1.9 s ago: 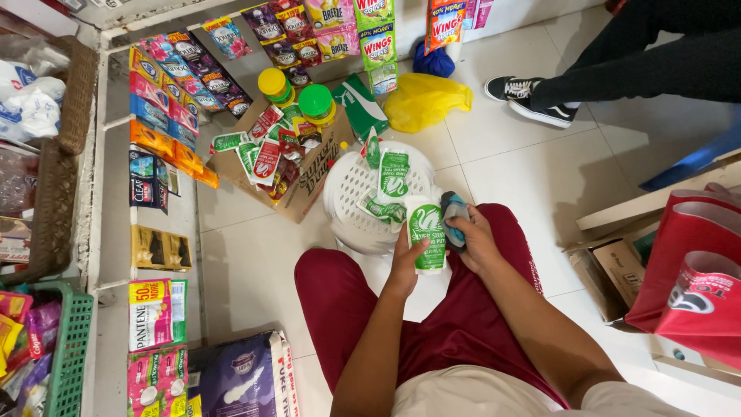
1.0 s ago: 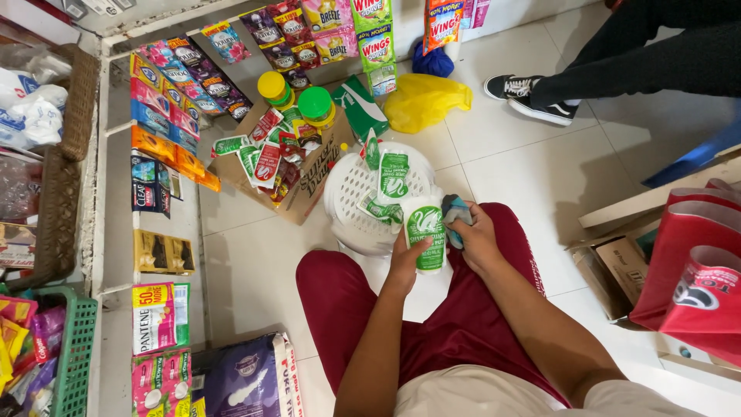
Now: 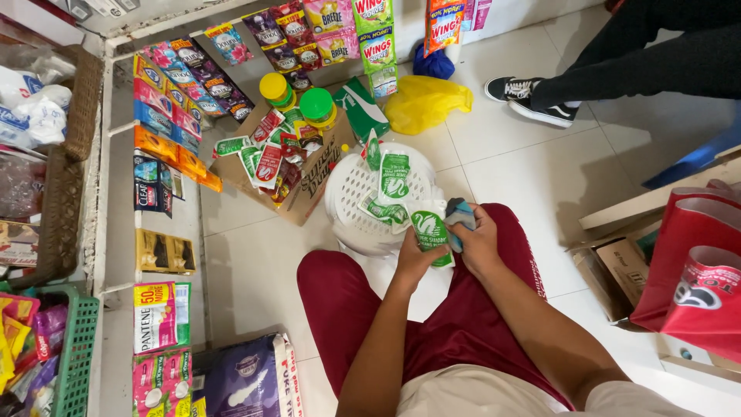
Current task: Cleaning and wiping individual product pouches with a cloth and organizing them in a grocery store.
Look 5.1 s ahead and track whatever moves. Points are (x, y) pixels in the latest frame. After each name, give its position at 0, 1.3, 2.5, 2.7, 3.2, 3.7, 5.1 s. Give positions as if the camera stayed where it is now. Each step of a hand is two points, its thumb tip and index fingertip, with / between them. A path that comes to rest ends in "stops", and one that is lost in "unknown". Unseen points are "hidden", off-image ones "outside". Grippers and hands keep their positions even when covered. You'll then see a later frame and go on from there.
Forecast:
green and white vinegar pouch: (431, 235) (426, 232) (511, 265) (497, 257) (457, 239) (441, 239) (417, 215)
blue and grey cloth: (460, 219) (444, 215) (519, 260) (511, 245) (480, 233) (451, 232) (434, 234)
left hand: (450, 249)/(429, 223) (408, 226)/(421, 215) (483, 238)/(517, 246) (472, 236)/(506, 242) (425, 228)/(460, 227) (413, 231)/(442, 222) (389, 213)/(422, 203)
right hand: (445, 225)/(455, 208) (442, 227)/(437, 209) (516, 266)/(519, 243) (503, 261)/(505, 237) (480, 253)/(472, 229) (462, 251)/(442, 226) (436, 245)/(422, 226)

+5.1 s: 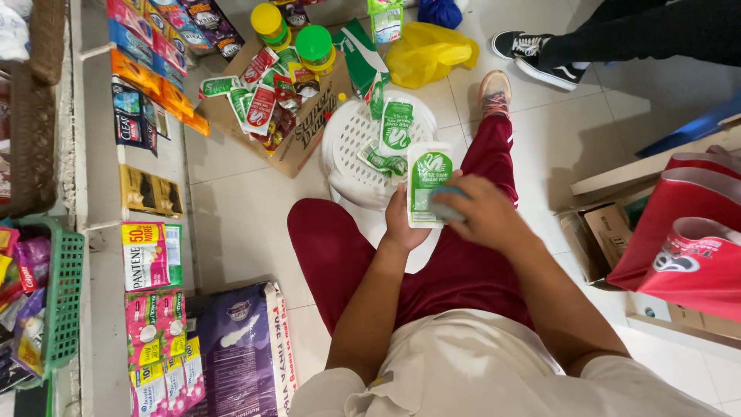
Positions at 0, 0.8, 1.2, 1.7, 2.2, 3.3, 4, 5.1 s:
green and white vinegar pouch: (428, 183) (440, 201) (433, 189) (421, 180) (419, 182) (434, 185) (436, 183) (447, 198)
blue and grey cloth: (448, 204) (447, 182) (455, 193) (423, 219) (427, 234) (501, 198) (426, 217) (442, 186)
left hand: (399, 181)/(434, 170) (411, 188)/(445, 186) (402, 180)/(438, 172) (388, 176)/(429, 162) (394, 183)/(430, 160) (411, 188)/(441, 171) (404, 172)/(445, 179) (421, 187)/(440, 190)
right hand: (449, 216)/(436, 196) (445, 198)/(435, 178) (453, 207)/(442, 186) (421, 233)/(411, 224) (426, 234)/(425, 216) (549, 174)/(557, 172) (431, 234)/(424, 225) (447, 210)/(446, 190)

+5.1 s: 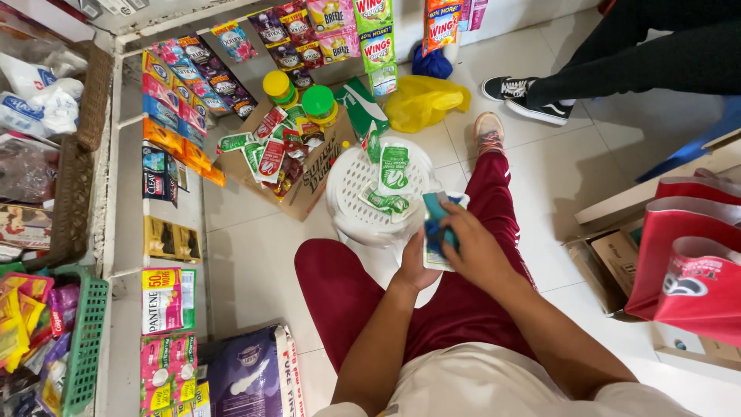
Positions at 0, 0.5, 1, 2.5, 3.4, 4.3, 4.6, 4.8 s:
green and white vinegar pouch: (445, 232) (430, 217) (457, 245) (463, 239) (440, 211) (444, 226) (454, 230) (454, 232)
blue and grey cloth: (439, 220) (426, 231) (498, 207) (551, 206) (436, 247) (473, 222) (474, 231) (488, 216)
left hand: (420, 222)/(439, 224) (409, 214)/(437, 207) (432, 244)/(470, 230) (444, 245)/(464, 235) (412, 222)/(439, 219) (419, 233)/(446, 217) (441, 242)/(453, 221) (441, 241)/(457, 224)
right hand: (445, 243)/(443, 224) (448, 261)/(425, 242) (498, 213)/(500, 194) (531, 210)/(560, 191) (448, 260)/(436, 239) (482, 212)/(477, 213) (474, 220)/(477, 216) (490, 205)/(496, 206)

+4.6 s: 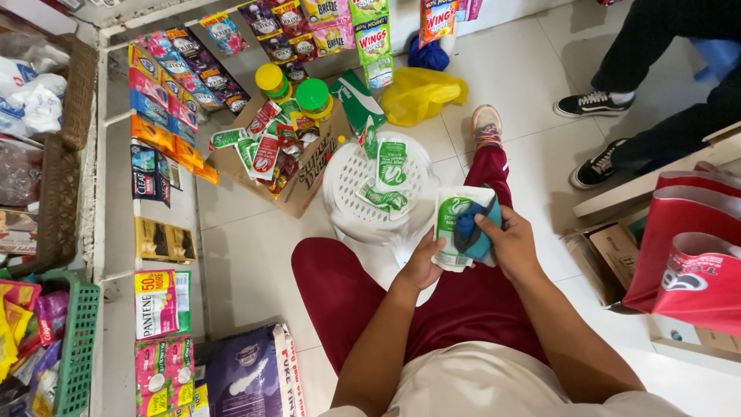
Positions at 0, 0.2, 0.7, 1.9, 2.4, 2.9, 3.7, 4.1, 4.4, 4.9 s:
green and white vinegar pouch: (456, 227) (456, 229) (460, 256) (468, 242) (455, 255) (460, 254) (411, 207) (416, 222) (352, 210) (339, 199)
blue and grey cloth: (476, 228) (490, 213) (470, 221) (494, 202) (461, 230) (467, 229) (431, 258) (443, 262) (424, 214) (357, 160)
left hand: (443, 239)/(455, 218) (443, 238)/(459, 221) (456, 256)/(468, 238) (472, 272)/(471, 240) (472, 275)/(469, 246) (478, 276)/(475, 248) (423, 240)/(415, 210) (428, 253)/(417, 220) (380, 231)/(363, 212) (347, 209)/(343, 202)
right hand: (476, 217)/(479, 212) (492, 202)/(498, 203) (471, 222)/(475, 205) (494, 201)/(502, 192) (465, 229)/(465, 208) (473, 222)/(474, 211) (460, 235)/(442, 243) (448, 236)/(436, 239) (429, 204)/(427, 205) (390, 202)/(393, 191)

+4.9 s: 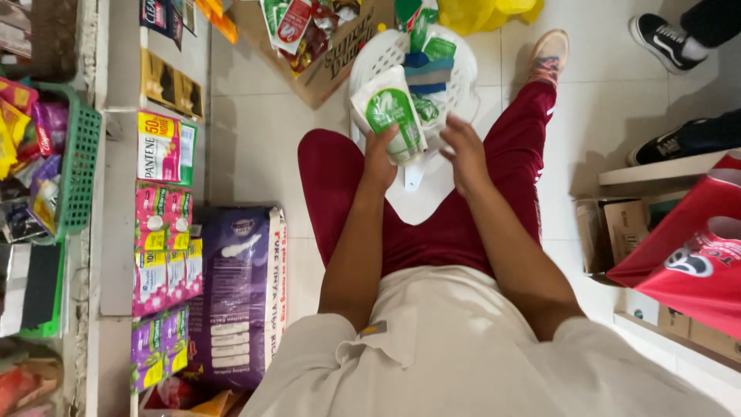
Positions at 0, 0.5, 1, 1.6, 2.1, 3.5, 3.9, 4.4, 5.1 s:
green and white vinegar pouch: (390, 114) (430, 104) outside outside outside hidden hidden hidden hidden
left hand: (397, 127)/(393, 118) (439, 122)/(422, 87) outside outside outside (450, 79)/(439, 62) (453, 63)/(440, 27) (457, 78)/(446, 44) (454, 80)/(451, 55)
right hand: (446, 131)/(451, 118) (433, 130)/(442, 108) outside outside outside (477, 39)/(479, 17) (473, 73)/(482, 42) (457, 72)/(463, 46) (456, 72)/(454, 51)

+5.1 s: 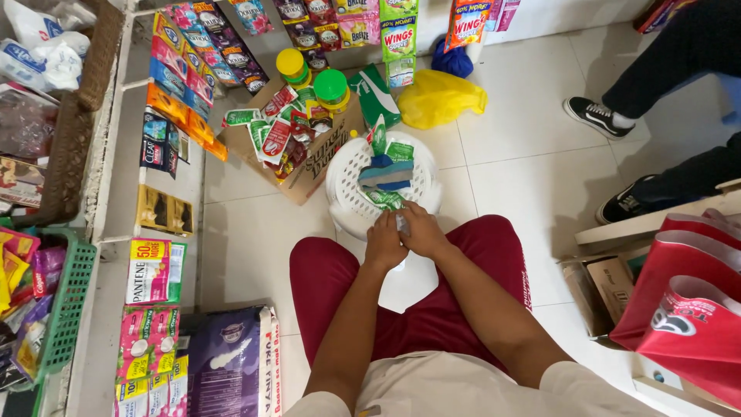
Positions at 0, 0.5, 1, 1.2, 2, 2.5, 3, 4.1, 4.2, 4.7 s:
left hand: (400, 240)/(393, 214) (401, 240)/(393, 214) (404, 234)/(392, 211) (404, 233)/(394, 211) (405, 234)/(397, 217) (404, 233)/(399, 218) (399, 228)/(394, 213) (388, 218)/(382, 199) stops
right hand: (400, 234)/(396, 214) (401, 234)/(396, 214) (408, 227)/(411, 208) (408, 227)/(409, 213) (407, 224)/(406, 217) (409, 216)/(415, 207) (410, 214)/(413, 210) (413, 208)/(414, 187) (411, 211)/(412, 188) (406, 215)/(400, 205)

